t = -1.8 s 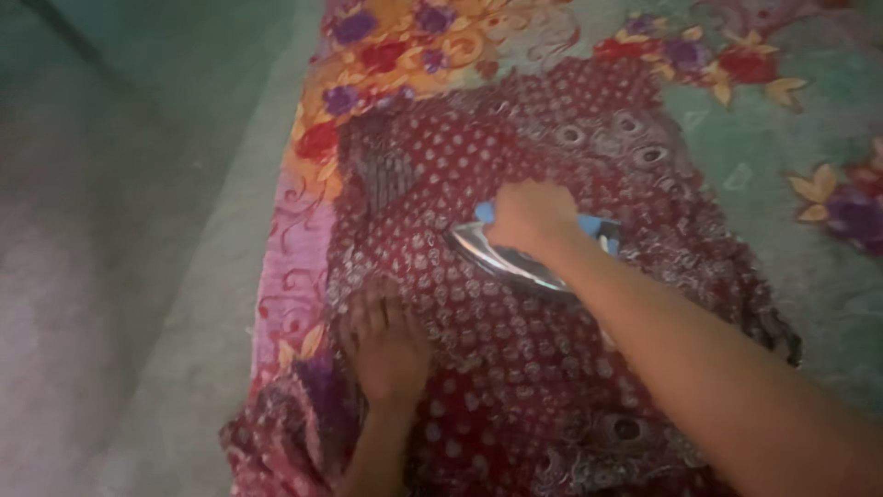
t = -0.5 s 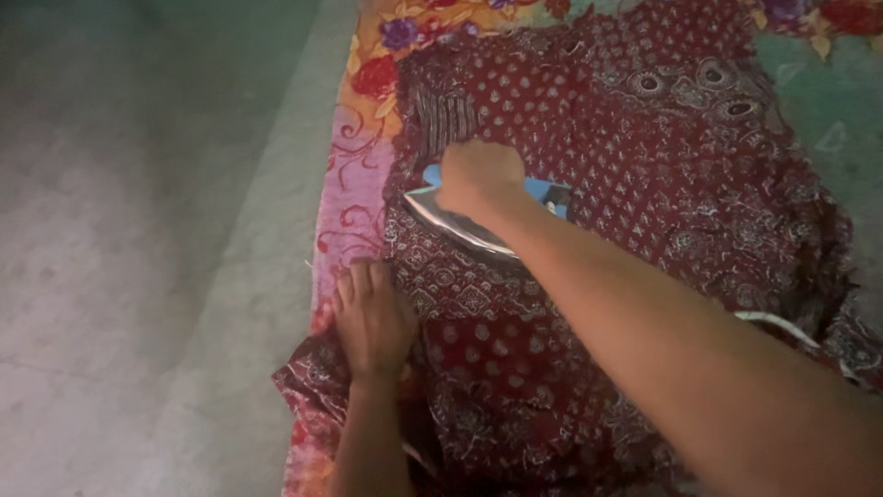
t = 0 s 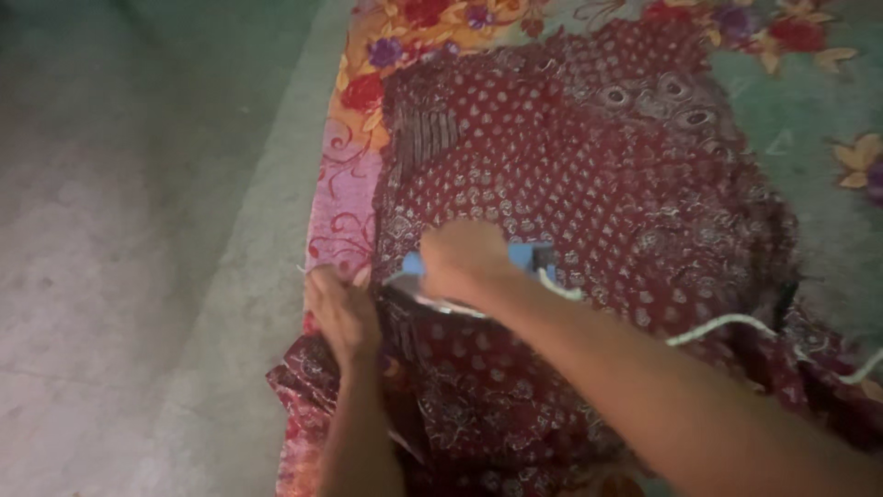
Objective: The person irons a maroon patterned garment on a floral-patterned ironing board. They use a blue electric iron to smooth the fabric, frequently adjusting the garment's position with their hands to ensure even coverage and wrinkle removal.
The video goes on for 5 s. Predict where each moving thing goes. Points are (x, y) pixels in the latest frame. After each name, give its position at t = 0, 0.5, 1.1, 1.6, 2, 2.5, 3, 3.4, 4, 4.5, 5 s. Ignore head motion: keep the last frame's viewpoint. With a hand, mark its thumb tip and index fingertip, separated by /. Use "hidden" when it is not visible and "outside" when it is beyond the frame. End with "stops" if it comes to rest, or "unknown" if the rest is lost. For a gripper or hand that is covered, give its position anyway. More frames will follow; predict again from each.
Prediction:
blue electric iron: (472, 283) (470, 278) (462, 233) (568, 232) (646, 234) (672, 270) (659, 202) (676, 189) (730, 256) (695, 181) (701, 214)
left hand: (354, 279)/(345, 278) (355, 274)/(342, 280) (347, 272)/(341, 268) (480, 242)/(451, 211) (490, 257)/(459, 228) (487, 256)/(457, 227) (516, 249)/(487, 215) (519, 247)/(491, 211) (521, 247)/(492, 216) (579, 227)/(562, 187) (578, 234)/(557, 200)
right hand: (429, 286)/(446, 267) (428, 278)/(444, 267) (420, 228)/(435, 214) (527, 212)/(548, 198) (606, 208)/(632, 197) (629, 249)/(662, 241) (631, 180)/(660, 168) (652, 163)/(675, 148) (693, 233)/(722, 228) (674, 152)/(699, 142) (684, 190)/(696, 182)

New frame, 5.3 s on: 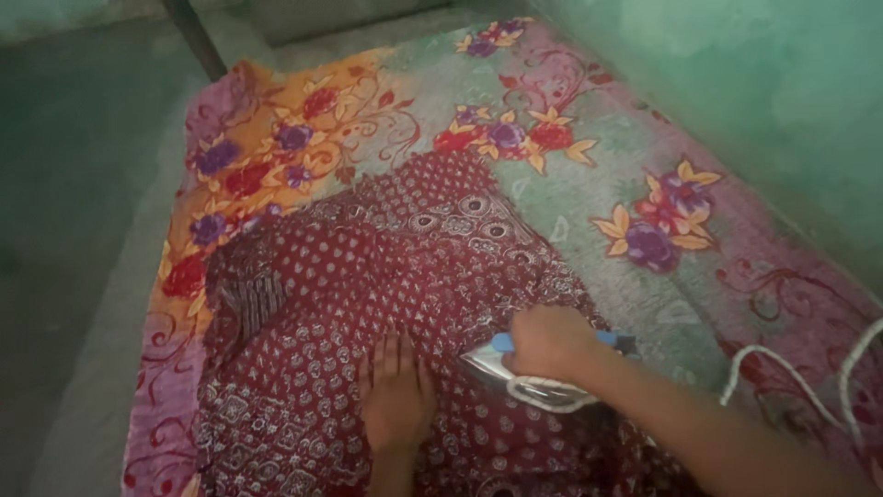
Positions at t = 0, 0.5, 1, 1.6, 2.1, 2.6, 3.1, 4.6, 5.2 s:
blue electric iron: (549, 364) (529, 284) (530, 303) (506, 284) (475, 270) (464, 342) (367, 284) (368, 296) (457, 322)
left hand: (420, 359)/(399, 330) (423, 358)/(406, 329) (420, 365)/(403, 334) (423, 362)/(404, 332) (408, 352)/(376, 327) (330, 384)/(313, 356) (307, 356)/(281, 334) (299, 365)/(278, 339) (299, 374)/(277, 345)
right hand: (512, 361)/(531, 350) (502, 267)/(517, 257) (507, 286)/(511, 271) (475, 270)/(486, 260) (439, 257)/(449, 240) (425, 329)/(440, 315) (332, 269)/(339, 252) (332, 285)/(340, 270) (427, 312)/(436, 303)

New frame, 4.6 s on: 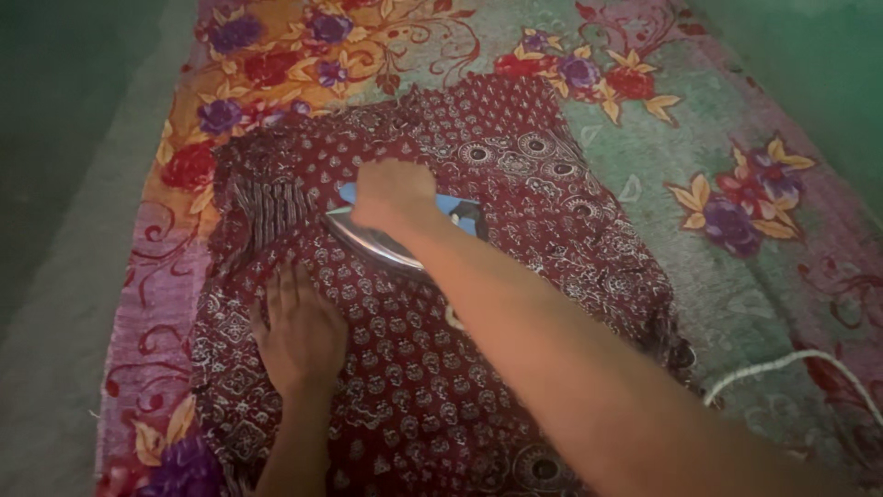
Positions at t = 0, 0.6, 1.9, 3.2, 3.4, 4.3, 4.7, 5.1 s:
blue electric iron: (406, 229) (511, 273) (590, 252) (604, 257) (610, 256) (644, 249) (662, 300) (563, 229)
left hand: (317, 297)/(294, 264) (317, 306)/(292, 271) (483, 247)/(458, 213) (478, 247)/(460, 212) (476, 249)/(460, 212) (483, 254)/(466, 219) (506, 276)/(486, 238) (365, 263)/(347, 226)
right hand: (366, 210)/(374, 193) (480, 257)/(488, 248) (562, 229)/(569, 216) (574, 244)/(586, 227) (577, 241)/(593, 229) (618, 236)/(638, 222) (628, 290)/(657, 275) (532, 215)/(548, 200)

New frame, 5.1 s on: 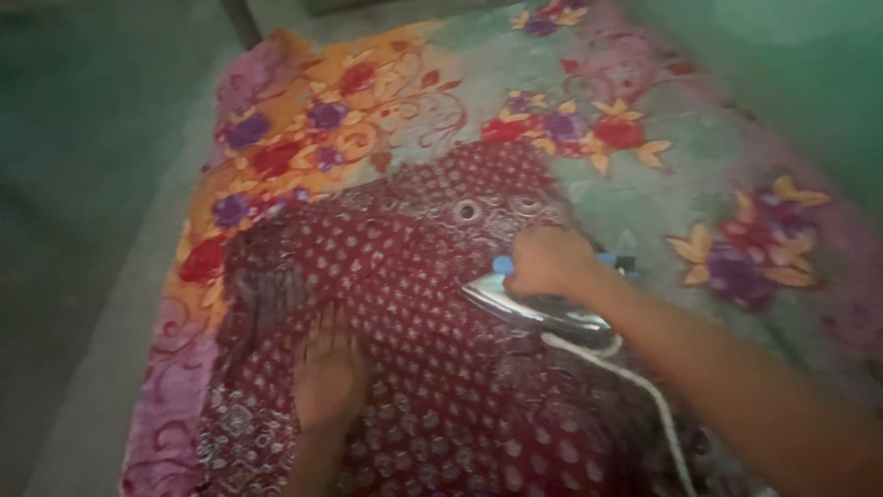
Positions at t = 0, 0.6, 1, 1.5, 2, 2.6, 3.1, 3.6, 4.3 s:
blue electric iron: (548, 298) (458, 331) (445, 373) (345, 331) (313, 353) (316, 464) (301, 394) outside (367, 424)
maroon patterned garment: (435, 359) (435, 359) (435, 359) (429, 344) (427, 360) (412, 398) (415, 417) (431, 429) (431, 429)
left hand: (357, 341)/(341, 306) (302, 346)/(297, 317) (281, 365)/(264, 337) (232, 304)/(234, 303) (212, 338)/(215, 331) (196, 413)/(203, 402) (189, 427)/(190, 400) (223, 437)/(224, 411) (214, 460)/(221, 407)
right hand: (515, 286)/(532, 270) (426, 328)/(448, 318) (397, 363)/(422, 342) (303, 319)/(320, 303) (268, 353)/(286, 329) (267, 479)/(291, 442) (249, 391)/(267, 361) outside (315, 416)/(334, 386)

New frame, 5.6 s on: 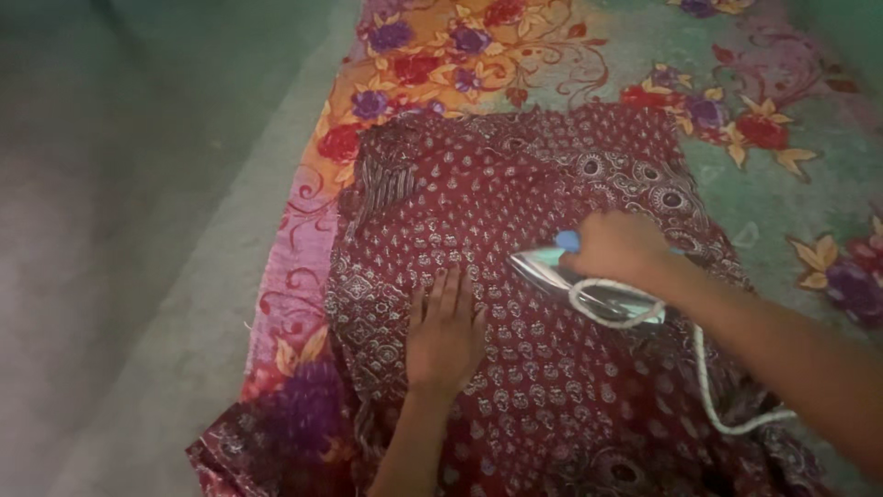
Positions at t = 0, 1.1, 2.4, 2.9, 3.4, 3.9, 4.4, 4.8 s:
blue electric iron: (596, 277) (655, 310) (724, 347) (845, 269) outside outside stops
left hand: (484, 310)/(461, 272) (509, 323)/(489, 284) (516, 331)/(493, 289) (517, 336)/(496, 296) (514, 331)/(493, 295) (514, 332)/(491, 295) stops
right hand: (568, 264)/(596, 261) (618, 283)/(646, 286) (694, 305)/(714, 303) (871, 235)/(854, 245) outside (868, 315)/outside (725, 447)/(727, 430) (779, 407)/(786, 406)

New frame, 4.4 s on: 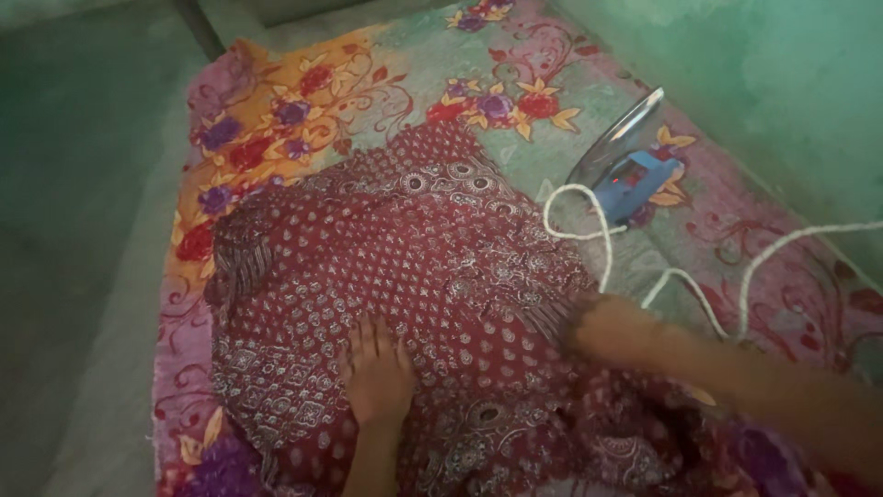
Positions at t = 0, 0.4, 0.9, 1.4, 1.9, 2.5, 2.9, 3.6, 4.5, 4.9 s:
maroon patterned garment: (407, 318) (413, 324) (401, 321) (410, 322) (433, 346) (423, 351) (427, 355) (446, 330) (445, 319) (445, 314)
left hand: (398, 343)/(374, 319) (400, 345)/(377, 320) (312, 356)/(270, 347) (271, 397)/(264, 372) (324, 418)/(305, 380) (300, 387)/(262, 367) (279, 414)/(263, 386) (291, 299)/(286, 306) (303, 259)/(291, 264) (271, 256)/(269, 271)
right hand: (574, 352)/(574, 339) (612, 307)/(622, 303) (543, 273)/(567, 238) (582, 282)/(583, 281) (607, 335)/(602, 308) (558, 290)/(580, 271) (605, 304)/(610, 284) (490, 235)/(490, 218) (525, 206)/(531, 204) (530, 160)/(530, 152)

